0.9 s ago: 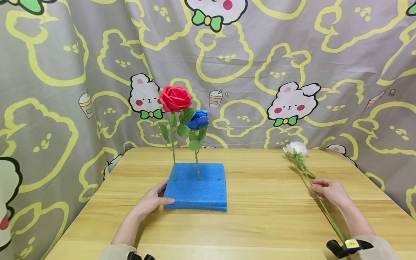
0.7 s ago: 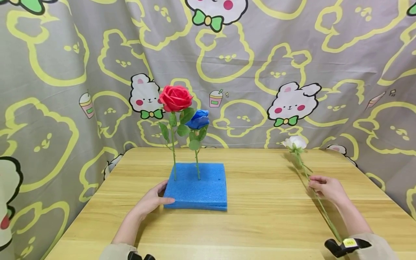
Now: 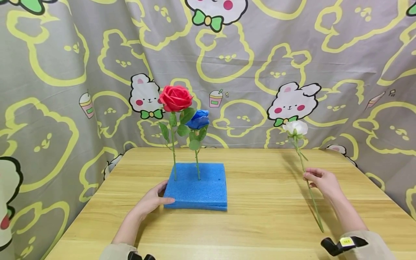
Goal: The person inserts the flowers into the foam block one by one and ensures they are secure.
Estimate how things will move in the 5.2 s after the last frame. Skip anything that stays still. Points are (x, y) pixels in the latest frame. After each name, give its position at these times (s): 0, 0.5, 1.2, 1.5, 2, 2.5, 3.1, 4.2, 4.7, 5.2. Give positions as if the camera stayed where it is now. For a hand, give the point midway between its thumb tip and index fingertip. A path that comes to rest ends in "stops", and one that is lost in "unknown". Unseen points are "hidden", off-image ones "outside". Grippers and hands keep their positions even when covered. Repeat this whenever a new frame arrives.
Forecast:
white rose with green stem: (301, 160) (301, 151) (284, 141) (277, 135) (262, 128) (252, 118) (235, 118) (226, 125) (223, 125) (220, 127)
right hand: (306, 172) (303, 167) (285, 162) (274, 161) (258, 158) (244, 149) (229, 147) (223, 154) (221, 153) (219, 155)

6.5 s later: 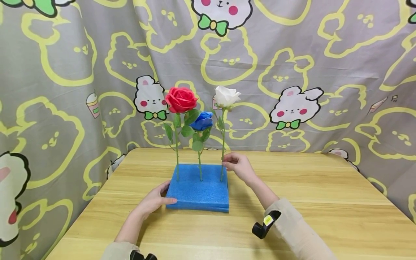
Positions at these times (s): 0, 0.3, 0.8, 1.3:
left hand: (174, 191) (174, 191) (174, 190) (168, 179)

